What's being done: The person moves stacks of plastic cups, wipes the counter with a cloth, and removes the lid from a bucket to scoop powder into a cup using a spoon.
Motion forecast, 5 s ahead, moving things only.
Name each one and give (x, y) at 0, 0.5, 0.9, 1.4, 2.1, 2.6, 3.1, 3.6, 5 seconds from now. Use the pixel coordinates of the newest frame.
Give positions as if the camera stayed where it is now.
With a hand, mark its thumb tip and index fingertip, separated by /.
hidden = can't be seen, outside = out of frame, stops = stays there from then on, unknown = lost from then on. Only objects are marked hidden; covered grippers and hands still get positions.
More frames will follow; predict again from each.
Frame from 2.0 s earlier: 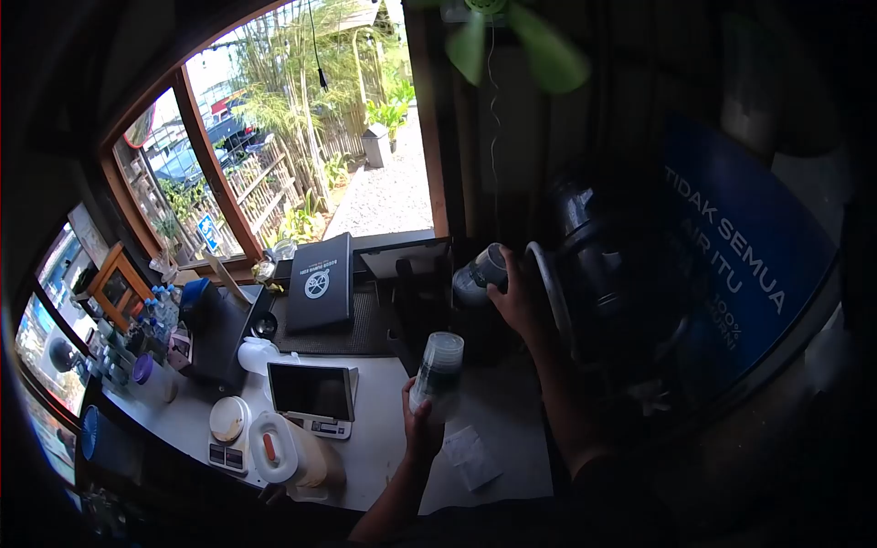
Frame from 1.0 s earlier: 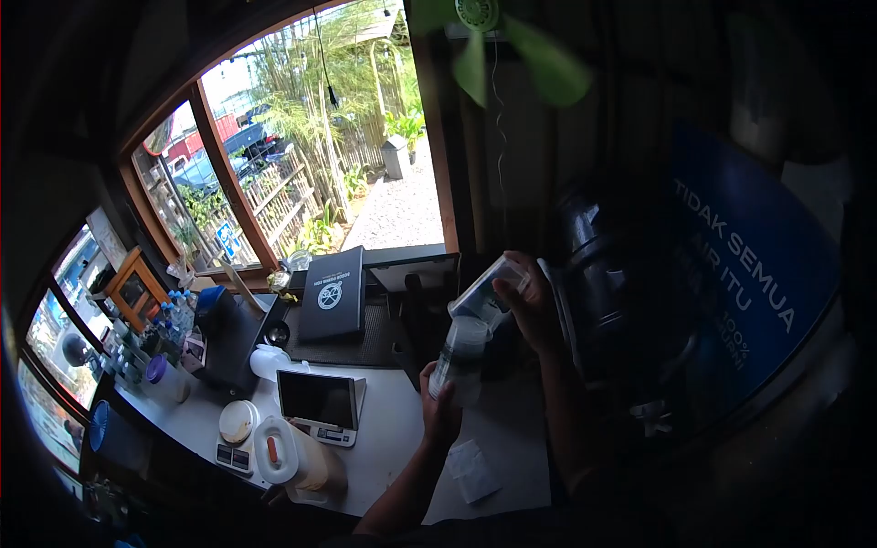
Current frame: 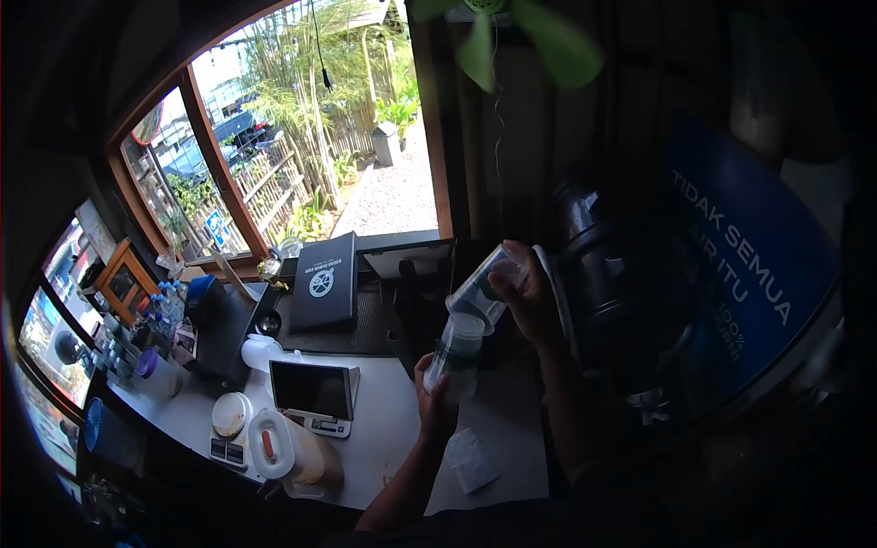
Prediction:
short stack of clear plastic cups: (455, 355) (434, 364) (447, 360) (458, 361) (432, 360) (457, 355) (444, 370) (457, 362) hidden
clear plastic cup with green logo: (486, 288) (469, 276) (483, 297) hidden hidden hidden hidden hidden hidden
clear plastic cup with green logo: hidden hidden hidden (510, 275) (482, 285) (490, 293) hidden hidden hidden
clear plastic cup with green logo: hidden hidden hidden hidden hidden hidden (474, 279) (489, 292) hidden
left hand: (442, 378)/(435, 356) (421, 388)/(417, 366) (432, 383)/(427, 363) (440, 381)/(437, 358) (416, 380)/(416, 360) (431, 377)/(436, 351) (426, 385)/(425, 369) (430, 378)/(435, 350) (192, 512)/(200, 505)
right hand: (489, 280)/(504, 247) (463, 277)/(482, 246) (464, 308)/(483, 271) (526, 255)/(535, 239) (479, 276)/(491, 260) (457, 351)/(460, 311) (462, 274)/(479, 242) (449, 363)/(459, 313) outside

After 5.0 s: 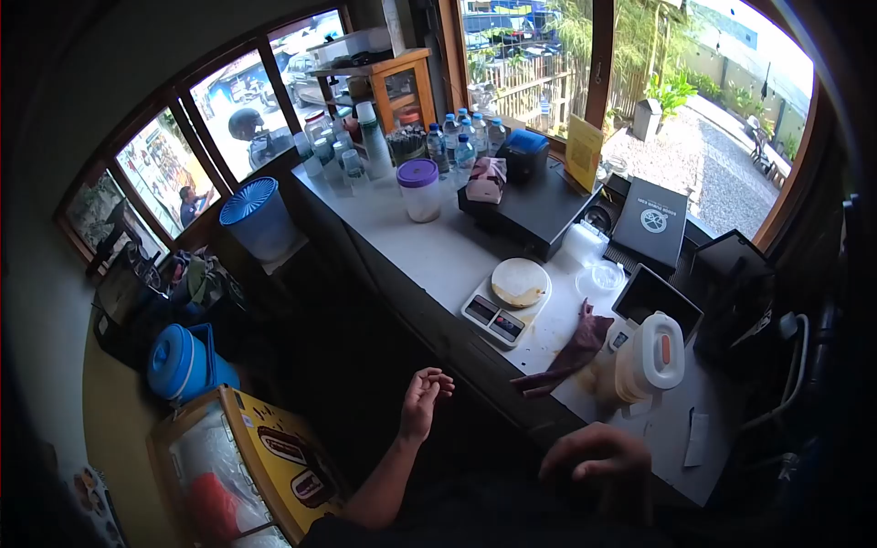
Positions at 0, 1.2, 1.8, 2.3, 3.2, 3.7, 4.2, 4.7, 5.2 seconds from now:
stack of green-logo plastic cups: (354, 167) (349, 165) (332, 144) (333, 143) (323, 112) (326, 129) (332, 124) (326, 113) (309, 140)
stack of green-logo plastic cups: hidden (332, 150) (315, 150) (279, 123) (278, 118) (293, 137) (317, 142) (321, 156) hidden
left hand: (431, 379)/(442, 372) (265, 216)/(268, 216) (328, 170)/(325, 159) (298, 140)/(289, 134) (296, 135)/(284, 129) (311, 154)/(298, 150) (324, 159)/(322, 151) (326, 177)/(327, 163) (325, 177)/(322, 164)
right hand: (579, 476)/(546, 469) (335, 176)/(352, 161) (325, 158)/(338, 146) (331, 163)/(345, 153) (319, 121)/(333, 112) (325, 141)/(339, 128) (335, 142)/(354, 135) (323, 133)/(339, 123) (311, 154)/(322, 139)

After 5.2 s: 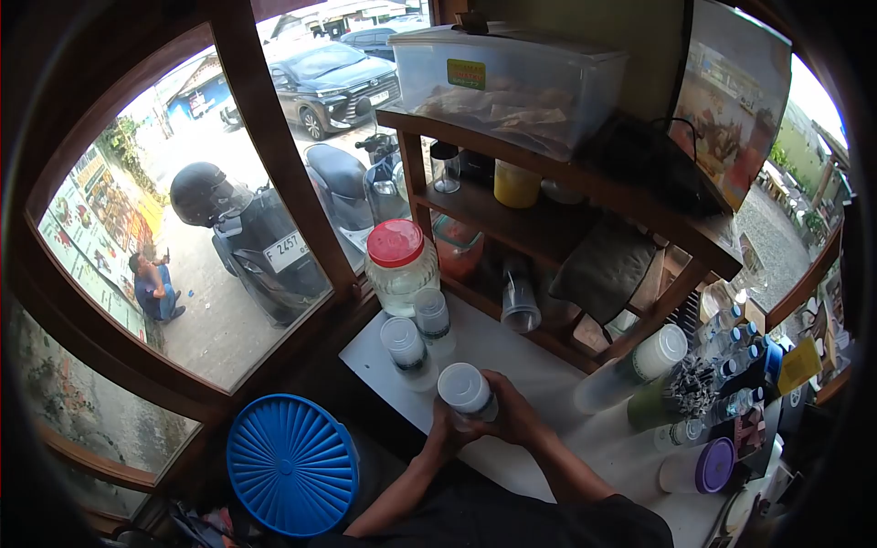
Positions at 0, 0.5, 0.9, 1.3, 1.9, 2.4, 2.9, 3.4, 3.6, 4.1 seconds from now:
stack of green-logo plastic cups: (467, 395) (476, 391) (478, 397) (478, 397) (546, 405) (531, 377) (521, 351) (504, 386) hidden hidden
small stack of green-logo plastic cups: (518, 295) (520, 289) (546, 369) (572, 442) hidden hidden hidden hidden hidden hidden
stack of green-logo plastic cups: (407, 351) (407, 351) (407, 351) (407, 351) (410, 342) (409, 284) (410, 340) (501, 307) (481, 355) (507, 334)
tall stack of plastic cups: (632, 367) (632, 367) (632, 367) (632, 367) (632, 367) (632, 367) (632, 367) (632, 367) (632, 367) (613, 370)
left hand: (484, 432)/(455, 388) (489, 418)/(460, 375) (481, 457)/(433, 411) (509, 496)/(511, 408) (432, 381)/(396, 352) (450, 326)/(413, 289) (459, 383)/(439, 349) (533, 384)/(516, 325) (500, 404)/(485, 356) (529, 414)/(512, 361)
right hand: (472, 422)/(485, 369) (508, 318)/(511, 298) (580, 394)/(575, 378) (512, 482)/(592, 407) (510, 431)/(561, 403) (502, 410)/(548, 377) (504, 386)/(540, 348) (494, 419)/(526, 376) (515, 429)/(550, 392) (580, 403)/(626, 368)

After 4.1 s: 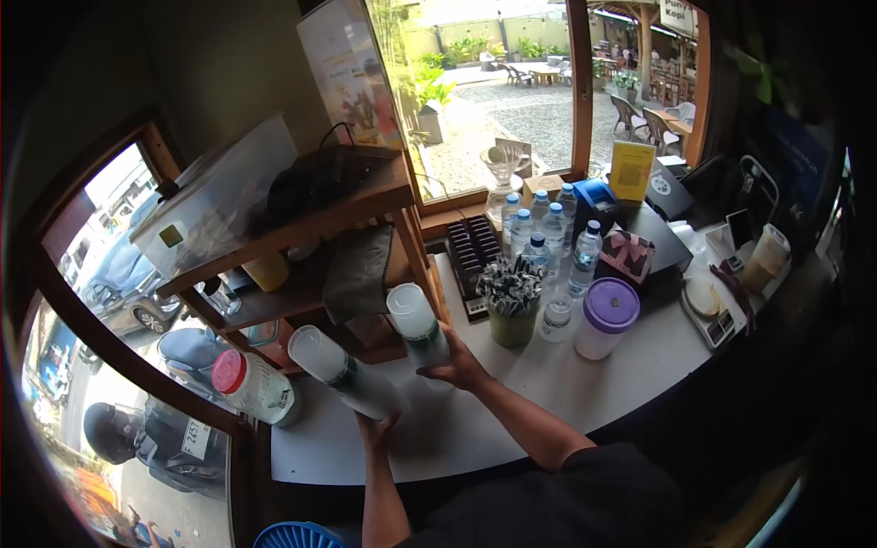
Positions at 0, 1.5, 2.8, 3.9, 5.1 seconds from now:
stack of green-logo plastic cups: (345, 373) (468, 462) (746, 359) (741, 156) (741, 100)
tall stack of plastic cups: (419, 333) (551, 432) (810, 399) (793, 174) (746, 129)
left hand: (400, 412)/(361, 387) (532, 472)/(489, 461) (758, 394)/(753, 382) (751, 205)/(738, 184) (747, 125)/(733, 115)
right hand: (421, 374)/(430, 323) (549, 462)/(587, 422) (788, 415)/(796, 400) (798, 202)/(801, 186) (753, 153)/(748, 134)

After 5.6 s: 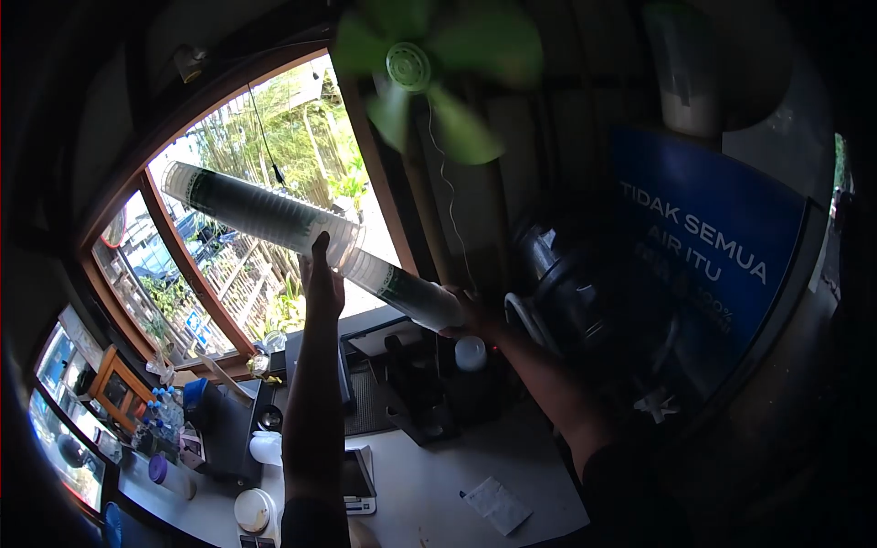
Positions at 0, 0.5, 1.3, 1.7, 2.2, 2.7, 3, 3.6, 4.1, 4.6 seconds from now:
stack of green-logo plastic cups: (263, 214) (274, 231) (381, 240) (393, 244) (415, 253) (442, 261) (439, 263) stops
left hand: (321, 237)/(317, 232) (334, 252)/(334, 243) (409, 261)/(368, 238) (419, 266)/(379, 240) (443, 283)/(409, 260) (460, 304)/(430, 276) (457, 304)/(419, 273) (432, 427)/(448, 434) outside outside
right hand: (440, 334)/(445, 287) (441, 333)/(445, 285) (448, 338)/(455, 292) (459, 339)/(455, 299) (454, 332)/(453, 294) (451, 324)/(452, 301) (466, 319)/(469, 304) (514, 469)/(512, 471) (518, 499)/(517, 489) outside

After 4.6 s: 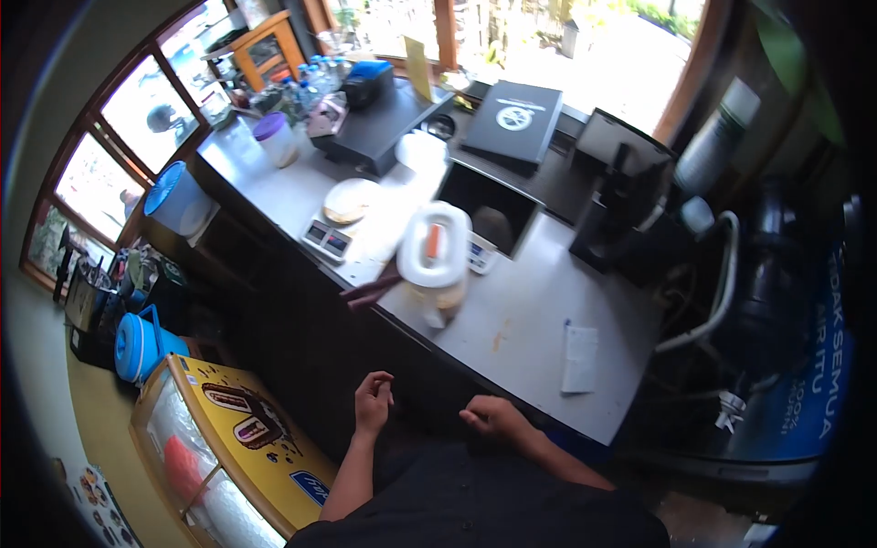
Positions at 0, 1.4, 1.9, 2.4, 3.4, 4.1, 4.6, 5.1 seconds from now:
dark gray cloth: hidden (228, 68) (228, 68) (241, 67) (235, 125) (228, 146) (259, 175) (268, 175)
single clear plastic cup: hidden hidden (282, 128) (282, 128) (282, 128) (257, 148) (243, 243) (369, 343)
left hand: (388, 383)/(392, 380) (220, 201)/(223, 202) (215, 159)/(218, 161) (239, 78)/(240, 66) (236, 131)/(238, 134) (229, 156)/(231, 160) (260, 194)/(260, 192) (270, 191)/(266, 192)
right hand: (463, 416)/(472, 417) (281, 170)/(289, 177) (245, 178)/(251, 186) (240, 160)/(240, 172) (220, 157)/(225, 155) (243, 145)/(247, 134) (221, 231)/(240, 227) (272, 328)/(327, 371)

